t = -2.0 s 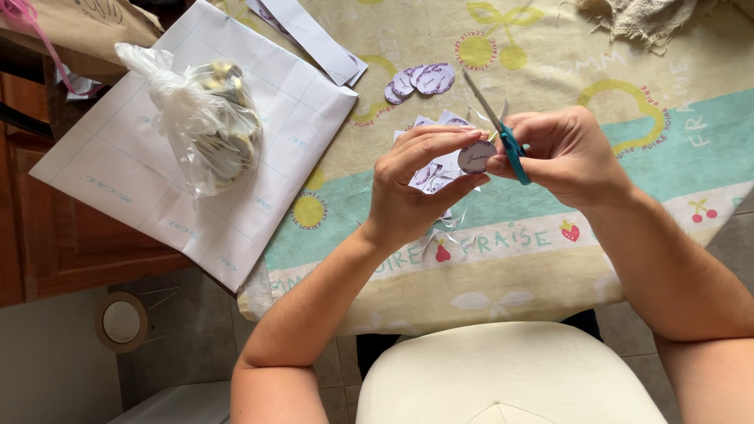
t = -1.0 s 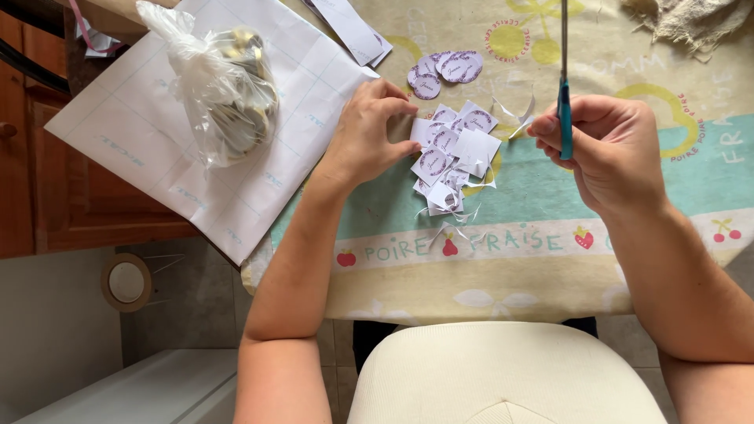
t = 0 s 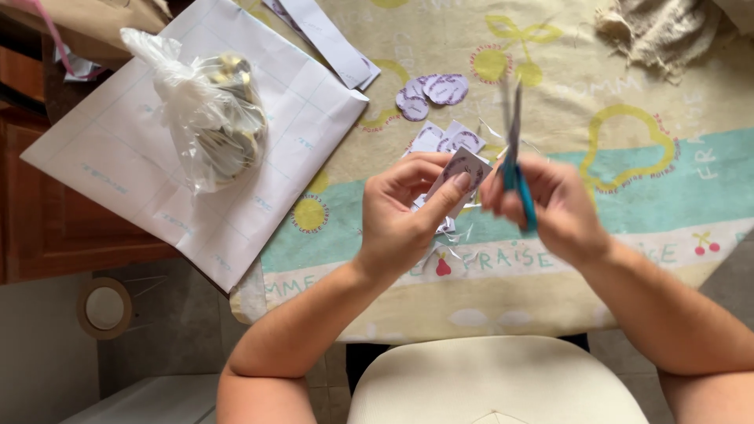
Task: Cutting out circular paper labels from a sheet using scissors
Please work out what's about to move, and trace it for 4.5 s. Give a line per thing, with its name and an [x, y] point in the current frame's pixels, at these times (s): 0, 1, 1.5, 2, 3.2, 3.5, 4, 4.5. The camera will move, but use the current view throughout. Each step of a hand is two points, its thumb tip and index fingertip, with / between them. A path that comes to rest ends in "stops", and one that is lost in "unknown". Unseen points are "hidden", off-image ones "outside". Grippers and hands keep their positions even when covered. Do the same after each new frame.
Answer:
teal-handled scissors: [512, 163] [480, 206] [486, 212] [483, 211] [486, 215] stops
rectangular paper piece with purple circle label: [462, 177] [439, 182] [435, 189] [436, 190] [436, 196] stops
left hand: [466, 180]/[462, 184] [449, 182]/[447, 199] [448, 197]/[440, 220] [446, 198]/[440, 212] [449, 204]/[442, 215] stops
right hand: [494, 203]/[488, 199] [473, 246]/[472, 257] [486, 248]/[484, 253] [484, 249]/[488, 256] [489, 257]/[495, 259] [487, 256]/[495, 260] [490, 261]/[487, 255] [489, 259]/[497, 260]

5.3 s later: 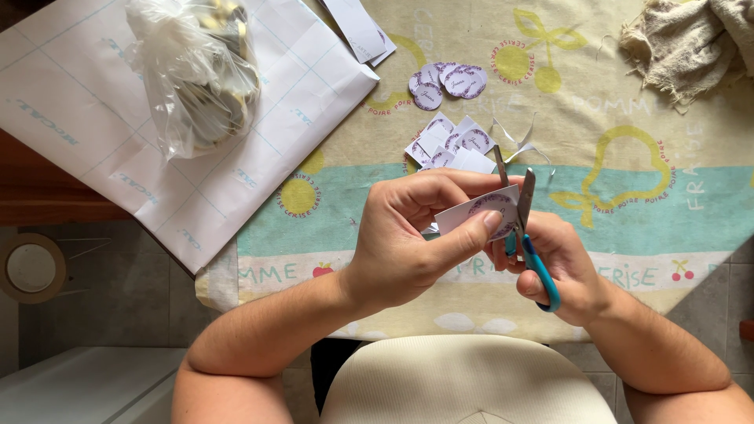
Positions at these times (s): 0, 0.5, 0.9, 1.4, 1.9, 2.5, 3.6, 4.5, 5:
teal-handled scissors: [521, 236] [519, 234] [514, 229] [514, 223] [515, 221] [500, 221] stops
rectangular paper piece with purple circle label: [485, 212] [482, 212] [476, 207] [475, 205] [473, 196] [465, 201] [461, 196] [455, 192] [452, 188]
left hand: [494, 218]/[476, 238] [492, 216]/[474, 233] [488, 208]/[471, 224] [488, 207]/[469, 222] [485, 197]/[496, 175] [486, 194]/[494, 177] [484, 193]/[488, 169] [480, 192]/[483, 179] [478, 188]/[480, 173]
right hand: [525, 281]/[505, 267] [524, 279]/[515, 273] [521, 274]/[513, 274] [522, 264]/[512, 268] [519, 264]/[520, 270] [510, 262]/[488, 267] [507, 264]/[506, 271] [507, 266]/[516, 273] [508, 267]/[520, 273]

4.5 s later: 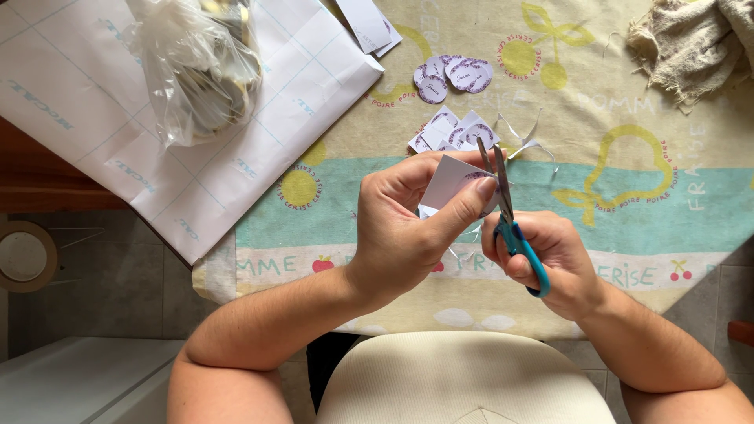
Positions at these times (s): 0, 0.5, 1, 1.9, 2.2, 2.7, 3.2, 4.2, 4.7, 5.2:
teal-handled scissors: [508, 219] [508, 221] [516, 222] [513, 222] [516, 225] [515, 222] [520, 230] [523, 229] stops
rectangular paper piece with purple circle label: [462, 186] [459, 182] [473, 189] [469, 178] [474, 180] [477, 179] [487, 187] [496, 189] [503, 184] [502, 186]
left hand: [488, 186]/[491, 173] [486, 182]/[488, 167] [497, 198]/[497, 215] [495, 191]/[503, 179] [498, 195]/[498, 209] [493, 194]/[488, 213] [503, 203]/[494, 229] [505, 205]/[488, 230] [503, 203]/[492, 217] [505, 204]/[488, 229]
right hand: [513, 262]/[519, 269] [514, 263]/[524, 270] [523, 264]/[513, 267] [518, 264]/[526, 270] [523, 267]/[521, 270] [522, 267]/[525, 273] [529, 276]/[521, 271] [531, 275]/[523, 272] [530, 271]/[524, 272] [530, 269]/[514, 265]

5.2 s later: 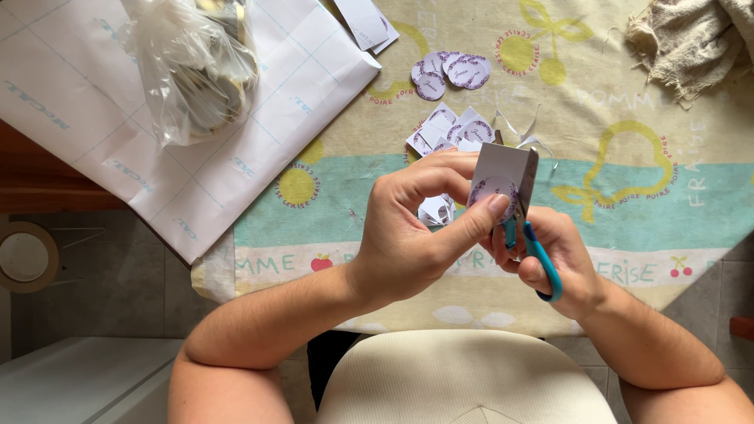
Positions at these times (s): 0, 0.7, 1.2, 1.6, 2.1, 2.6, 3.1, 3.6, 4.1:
teal-handled scissors: [522, 221] [521, 220] [516, 226] [517, 221] [514, 219] [509, 223] [504, 215] [499, 208] [496, 209]
left hand: [503, 201]/[485, 226] [502, 200]/[487, 225] [518, 205]/[497, 234] [517, 205]/[502, 227] [514, 204]/[502, 216] [512, 212]/[488, 229] [511, 205]/[499, 223] [504, 192]/[493, 214] [506, 193]/[493, 216]
right hand: [528, 266]/[513, 262] [529, 265]/[524, 267] [527, 272]/[510, 263] [529, 267]/[510, 259] [528, 266]/[506, 260] [519, 264]/[512, 263] [517, 257]/[496, 258] [509, 245]/[495, 258] [501, 248]/[497, 259]

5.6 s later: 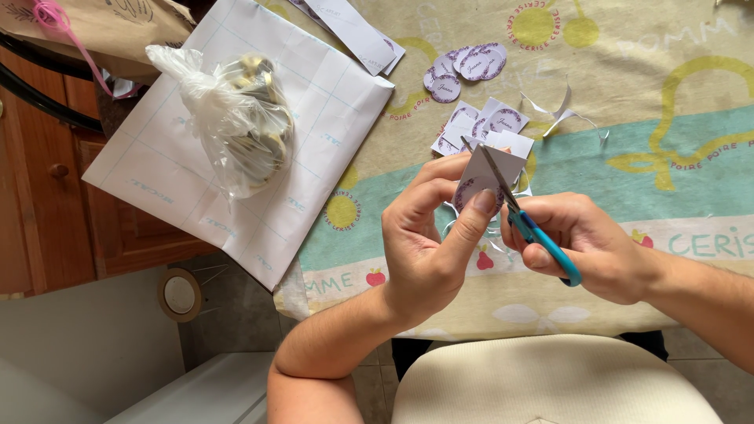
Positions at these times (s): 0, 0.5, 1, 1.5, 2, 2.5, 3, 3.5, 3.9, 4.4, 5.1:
rectangular paper piece with purple circle label: [484, 181] [484, 181] [489, 184] [484, 187] [493, 186] [486, 190] [486, 186] [485, 193] [478, 196] [483, 202] [475, 205]
left hand: [487, 197]/[485, 213] [485, 200]/[484, 213] [487, 197]/[492, 207] [484, 198]/[477, 213] [493, 202]/[487, 216] [488, 206]/[476, 223] [480, 193]/[484, 203] [482, 199]/[476, 224] [478, 199]/[465, 228] [487, 205]/[484, 229] [482, 209]/[469, 233]
right hand: [528, 255]/[531, 258] [527, 258]/[537, 260] [529, 257]/[525, 257] [529, 258]/[540, 259] [534, 253]/[529, 254] [532, 253]/[543, 255] [528, 258]/[518, 267] [525, 258]/[526, 260] [527, 258]/[536, 260] [532, 263]/[527, 260] [527, 265]/[535, 264]

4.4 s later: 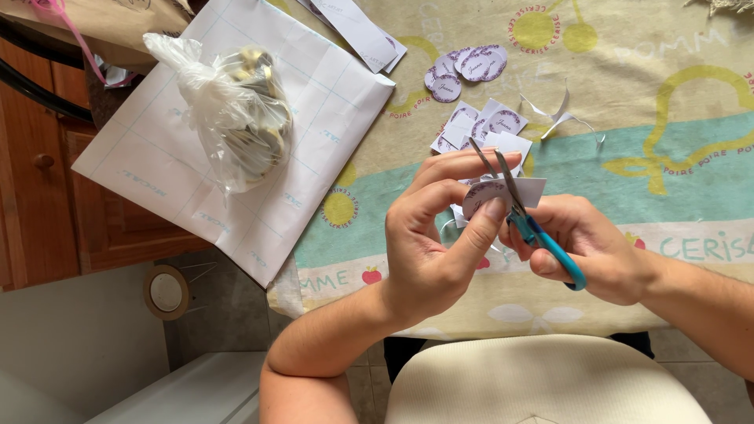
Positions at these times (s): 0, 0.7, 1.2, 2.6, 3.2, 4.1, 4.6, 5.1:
rectangular paper piece with purple circle label: [492, 198] [485, 200] [485, 207] [485, 206] [485, 205] [477, 203] stops
left hand: [497, 201]/[493, 224] [493, 203]/[478, 228] [495, 204]/[489, 232] [495, 203]/[493, 232] [496, 204]/[494, 230] [491, 204]/[485, 225] [485, 198]/[472, 226] [484, 197]/[483, 220]

